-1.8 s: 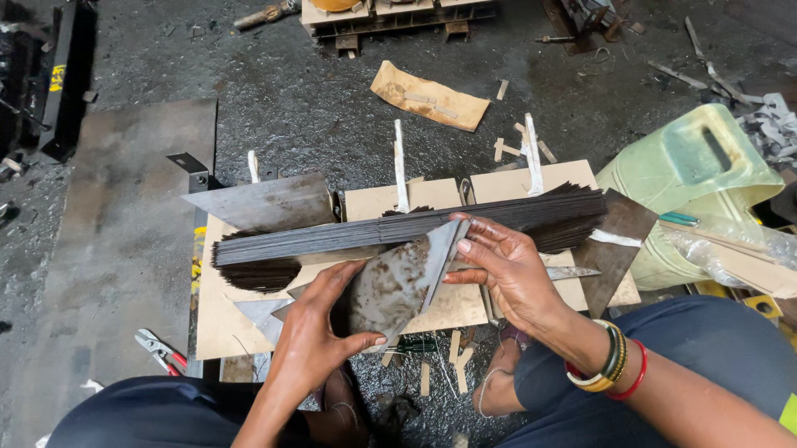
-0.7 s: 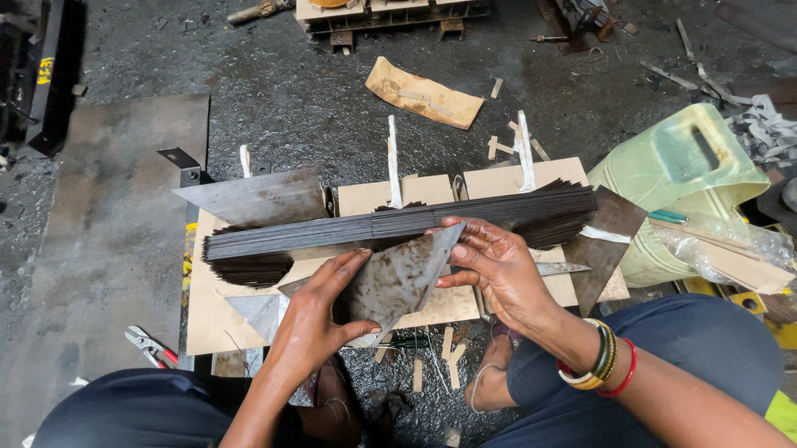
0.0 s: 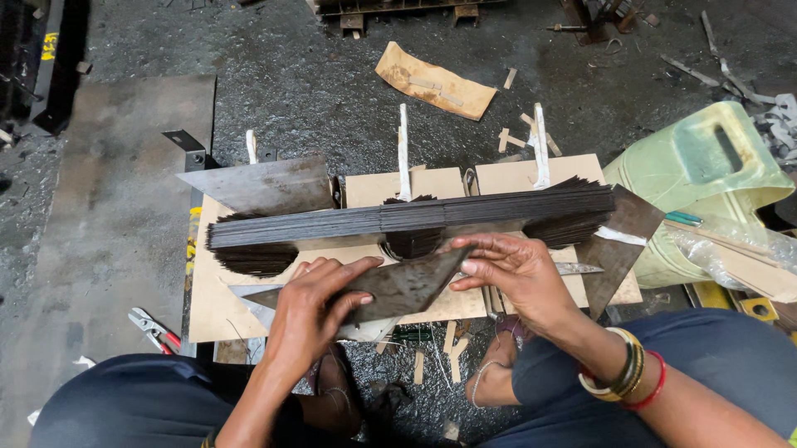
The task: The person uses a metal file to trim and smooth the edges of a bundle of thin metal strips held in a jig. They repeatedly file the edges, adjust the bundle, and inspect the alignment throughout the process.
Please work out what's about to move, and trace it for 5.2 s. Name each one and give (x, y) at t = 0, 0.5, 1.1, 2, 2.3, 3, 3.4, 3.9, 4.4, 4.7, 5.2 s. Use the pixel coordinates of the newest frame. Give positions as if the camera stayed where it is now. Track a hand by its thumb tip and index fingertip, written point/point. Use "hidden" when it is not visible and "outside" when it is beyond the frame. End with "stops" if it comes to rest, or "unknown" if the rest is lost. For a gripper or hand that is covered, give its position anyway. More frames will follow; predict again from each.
dark trapezoid metal sheet: (396, 286) (308, 227) (330, 220) (327, 228) (324, 228) hidden hidden hidden hidden hidden hidden
knife-like file with dark handle: (568, 269) (496, 273) (505, 227) (452, 247) (491, 231) (454, 228) (450, 228) (379, 271) (284, 244) (279, 246) (290, 244)
left hand: (367, 299)/(369, 253) (287, 248)/(271, 209) (302, 242)/(285, 202) (335, 243)/(348, 202) (336, 239)/(354, 199) (307, 241)/(331, 202) (215, 245)/(216, 231) (204, 241)/(198, 229) (196, 240)/(186, 235) stops
right hand: (471, 265)/(459, 240) (515, 279)/(497, 262) (517, 246)/(519, 230) (476, 299)/(476, 287) (507, 253)/(509, 243) (478, 236)/(455, 211) (472, 233)/(448, 208) (392, 298)/(376, 261) (320, 250)/(311, 234) (315, 254)/(305, 236) (322, 248)/(315, 232)

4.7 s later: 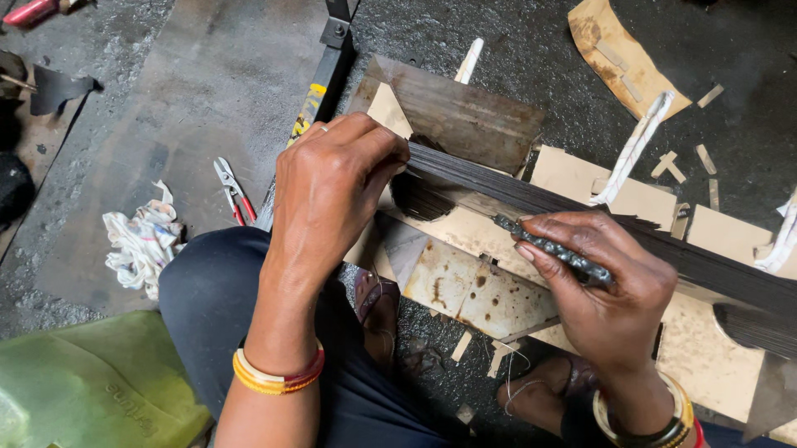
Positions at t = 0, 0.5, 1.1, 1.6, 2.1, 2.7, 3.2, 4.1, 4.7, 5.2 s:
knife-like file with dark handle: (536, 239) (544, 239) (552, 231) (534, 221) (486, 263) (473, 255) (474, 249) (634, 345) stops
left hand: (401, 165)/(395, 151) (399, 166)/(395, 152) (402, 167)/(395, 152) (399, 166)/(395, 149) (382, 164)/(393, 155) (375, 168)/(395, 151) (361, 166)/(378, 154) (385, 156)/(373, 157) (394, 162)/(370, 177) (398, 167)/(370, 169)
right hand: (527, 247)/(533, 224) (536, 243)/(545, 223) (541, 236)/(547, 221) (527, 229)/(530, 216) (484, 286)/(488, 260) (470, 272)/(472, 245) (472, 269)/(474, 243) (609, 340)/(628, 307) (664, 281)/(662, 269) (664, 277)/(666, 279)

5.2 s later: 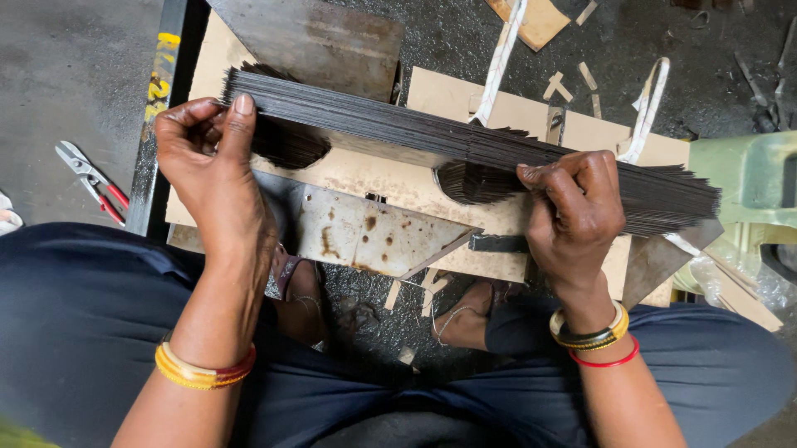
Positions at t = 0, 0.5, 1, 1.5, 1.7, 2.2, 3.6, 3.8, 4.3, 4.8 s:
left hand: (244, 102)/(212, 109) (253, 104)/(217, 106) (252, 104)/(219, 110) (242, 105)/(218, 122) (240, 106)/(219, 122) (251, 104)/(226, 112) (304, 139)/(312, 124) (303, 128)/(313, 118) (301, 143)/(310, 127) (254, 117)/(260, 101)
right hand: (532, 176)/(532, 177) (535, 178)/(535, 181) (531, 179)/(528, 173) (526, 177)/(527, 178) (525, 177)/(525, 178) (530, 181)/(524, 176) (529, 179)/(528, 181) (531, 183)/(528, 179) (531, 187)/(526, 180) (530, 223)/(542, 210)

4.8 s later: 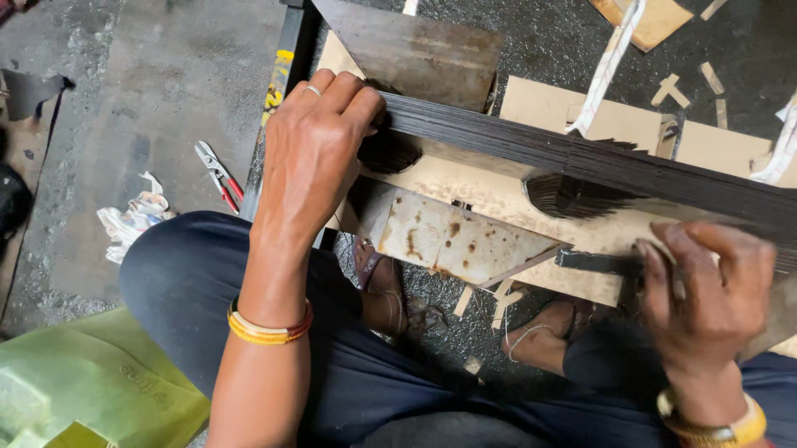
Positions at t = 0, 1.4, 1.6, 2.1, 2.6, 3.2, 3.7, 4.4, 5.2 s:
knife-like file with dark handle: (629, 265) (486, 133) (480, 145) (441, 153) (433, 203) (435, 207) (437, 211) (548, 183) (619, 257)
left hand: (363, 125)/(370, 111) (346, 116)/(351, 98) (346, 118)/(352, 97) (328, 128)/(351, 107) (334, 127)/(347, 106) (343, 132)/(347, 105) (340, 126)/(342, 97) (322, 117)/(321, 74) (348, 104)/(327, 127)
right hand: (634, 240)/(651, 227) (468, 137)/(479, 123) (453, 143)/(460, 140) (424, 134)/(428, 137) (408, 184)/(417, 180) (406, 186)/(414, 183) (406, 191)/(416, 188) (506, 191)/(519, 194) (628, 209)/(642, 190)

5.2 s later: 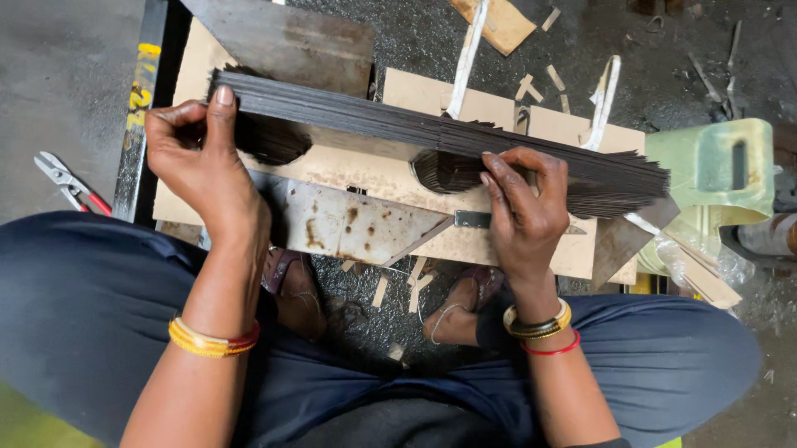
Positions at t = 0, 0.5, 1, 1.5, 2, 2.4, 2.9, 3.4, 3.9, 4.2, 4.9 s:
left hand: (226, 92)/(205, 117) (235, 98)/(204, 123) (226, 97)/(204, 124) (247, 91)/(226, 91) (252, 99)/(227, 101) (223, 103)/(207, 104) (196, 107)/(189, 123) (213, 110)/(192, 127) (194, 107)/(192, 128) (213, 104)/(205, 125) (133, 105)/(159, 126)
right hand: (490, 176)/(496, 158) (493, 165)/(494, 163) (489, 165)/(491, 167) (501, 171)/(500, 168) (510, 178)/(507, 185) (505, 180)/(505, 164) (482, 182)/(496, 165) (469, 167)/(475, 174) (473, 165)/(475, 173) (472, 163)/(476, 175) (355, 251)/(371, 189)

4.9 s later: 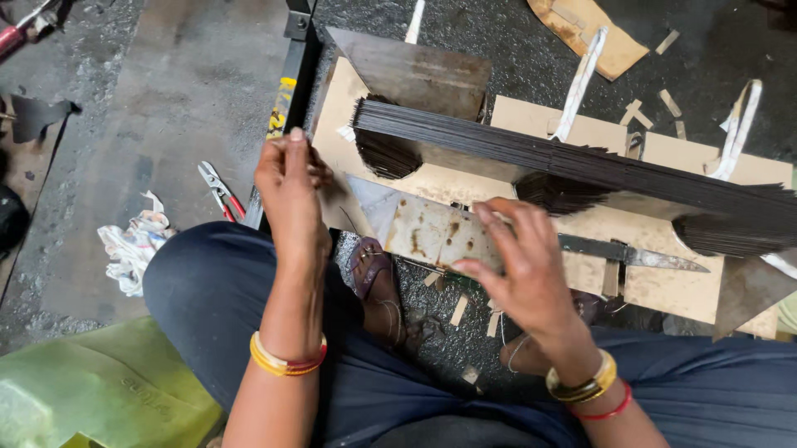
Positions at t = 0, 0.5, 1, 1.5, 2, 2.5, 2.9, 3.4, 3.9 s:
rust-spotted trapezoid metal sheet: (438, 234) (429, 229) (453, 214) (554, 225) (713, 105) (611, 70) (661, 95) (671, 104) (603, 56)
left hand: (297, 126)/(311, 143) (381, 186)/(395, 184) (398, 181)/(399, 184) (489, 300)/(512, 277) (486, 234)/(438, 130) (476, 237)/(440, 138) (443, 210)/(402, 129) (392, 191)/(400, 134) (394, 179)/(399, 132)
right hand: (458, 261)/(480, 204) (433, 267)/(449, 202) (445, 251)/(474, 185) (624, 250)/(600, 222) (689, 148)/(695, 120) (594, 125)/(603, 93) (631, 140)/(645, 109) (642, 151)/(655, 139) (574, 116)/(585, 99)

